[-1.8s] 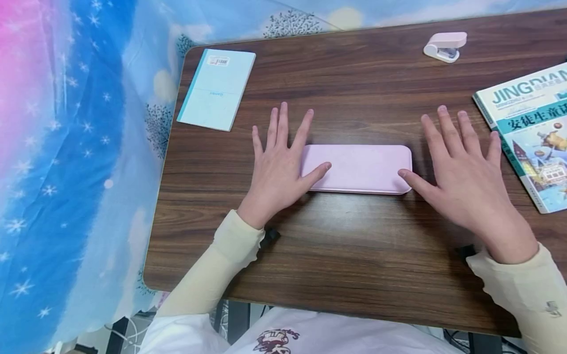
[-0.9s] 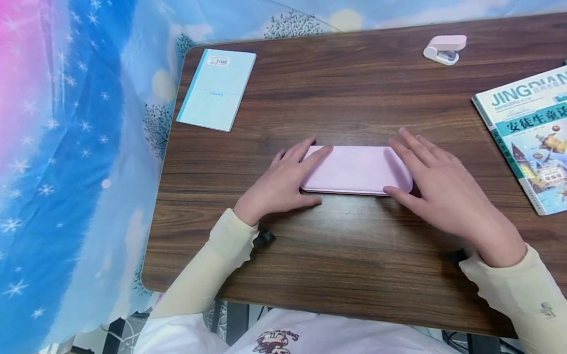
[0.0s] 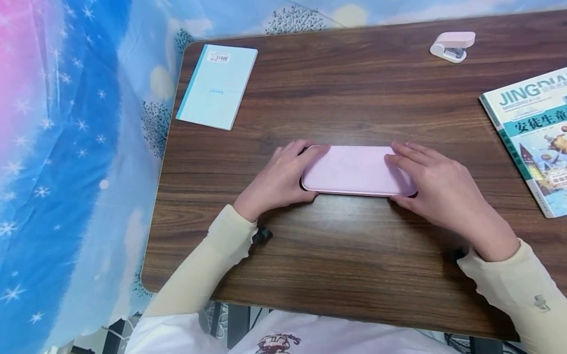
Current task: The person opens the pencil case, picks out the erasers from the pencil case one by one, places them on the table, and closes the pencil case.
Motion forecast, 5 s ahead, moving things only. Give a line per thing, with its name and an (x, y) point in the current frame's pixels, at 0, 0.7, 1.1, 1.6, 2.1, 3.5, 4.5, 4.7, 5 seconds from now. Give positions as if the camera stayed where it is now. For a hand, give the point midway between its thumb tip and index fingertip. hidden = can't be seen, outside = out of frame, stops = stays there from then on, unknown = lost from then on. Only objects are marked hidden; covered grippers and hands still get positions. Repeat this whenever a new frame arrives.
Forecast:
pink pencil case: (359, 170) (360, 170) (361, 171) (362, 171) (359, 166) (361, 159) stops
white rectangular eraser: hidden hidden hidden hidden (397, 164) (397, 164) (397, 163) (413, 157) (460, 150)
left hand: (315, 170) (316, 169) (316, 170) (316, 171) (305, 166) stops
right hand: (379, 179) (379, 179) (380, 178) (386, 173) (398, 138) (398, 153) (385, 163) (402, 156) (445, 150)

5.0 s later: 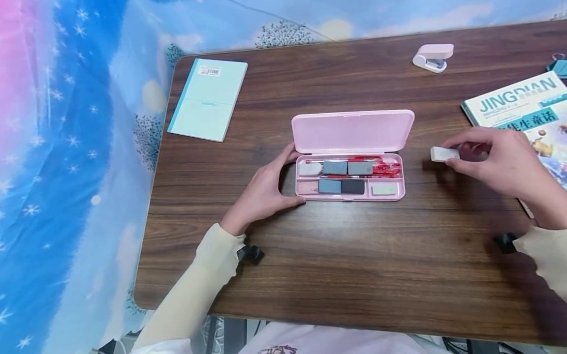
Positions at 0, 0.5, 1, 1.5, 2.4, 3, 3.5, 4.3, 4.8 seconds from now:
white rectangular eraser: (445, 154) (449, 163) stops
gray eraser: (360, 168) (360, 168) (360, 168) (360, 168) (360, 168) (426, 161) (419, 162) (417, 163) hidden
right hand: (431, 155) (436, 163) (439, 159) (366, 160) (350, 170) (410, 162) (406, 162) (405, 163) (379, 189)

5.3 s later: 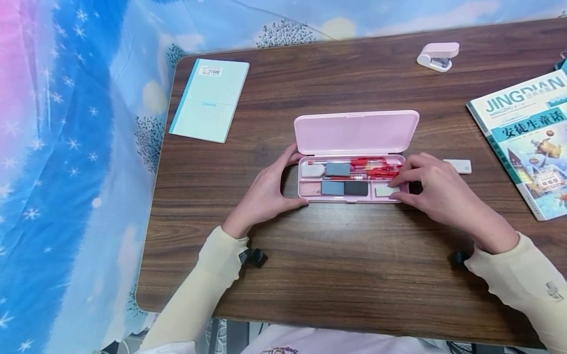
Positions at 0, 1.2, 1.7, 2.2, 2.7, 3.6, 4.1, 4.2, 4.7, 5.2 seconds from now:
small pale green eraser: (387, 191) (388, 191) (419, 180) (457, 188) stops
right hand: (380, 192) (379, 193) (409, 183) (450, 187) (450, 186) (376, 161) (338, 166) stops

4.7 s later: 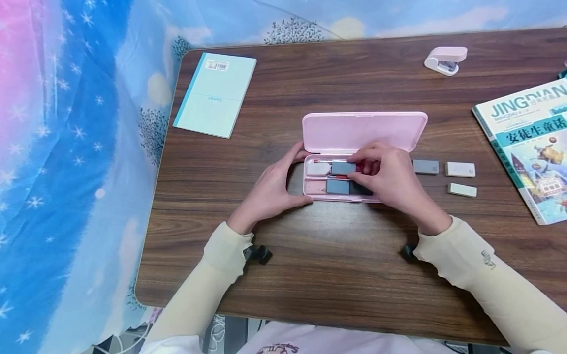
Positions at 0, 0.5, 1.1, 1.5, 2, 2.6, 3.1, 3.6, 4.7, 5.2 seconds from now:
blue-gray eraser: (344, 168) (344, 168) (431, 171) (431, 185) stops
right hand: (341, 169) (342, 168) (421, 170) (426, 182) (423, 183) (364, 183) (346, 183) (350, 187) stops

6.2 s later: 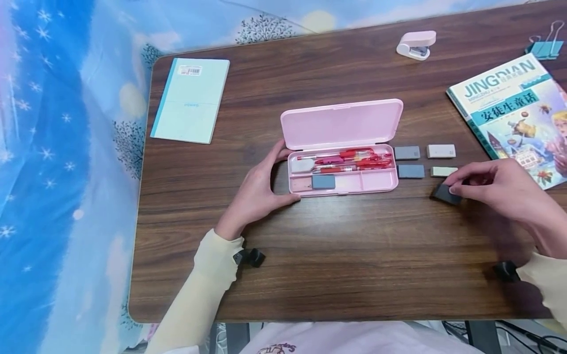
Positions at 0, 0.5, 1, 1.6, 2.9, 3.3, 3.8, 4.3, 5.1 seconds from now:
blue eraser: (323, 182) (323, 182) (323, 182) (323, 182) (315, 182) (312, 184) (311, 184) (312, 185) (414, 180)
right hand: (435, 184) (438, 183) (437, 192) (365, 169) (315, 183) (311, 185) (312, 185) (315, 183) (413, 172)

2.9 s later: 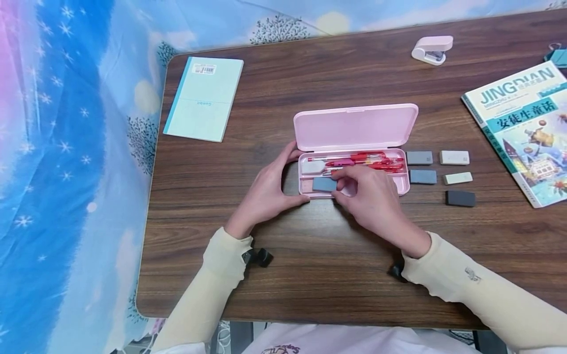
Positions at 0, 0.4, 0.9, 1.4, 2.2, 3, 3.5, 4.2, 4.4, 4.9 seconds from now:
blue eraser: (325, 184) (322, 185) (322, 186) (323, 187) (427, 185) (423, 193) stops
right hand: (326, 185) (322, 187) (323, 187) (326, 185) (425, 177) (427, 181) (343, 168) (311, 167) stops

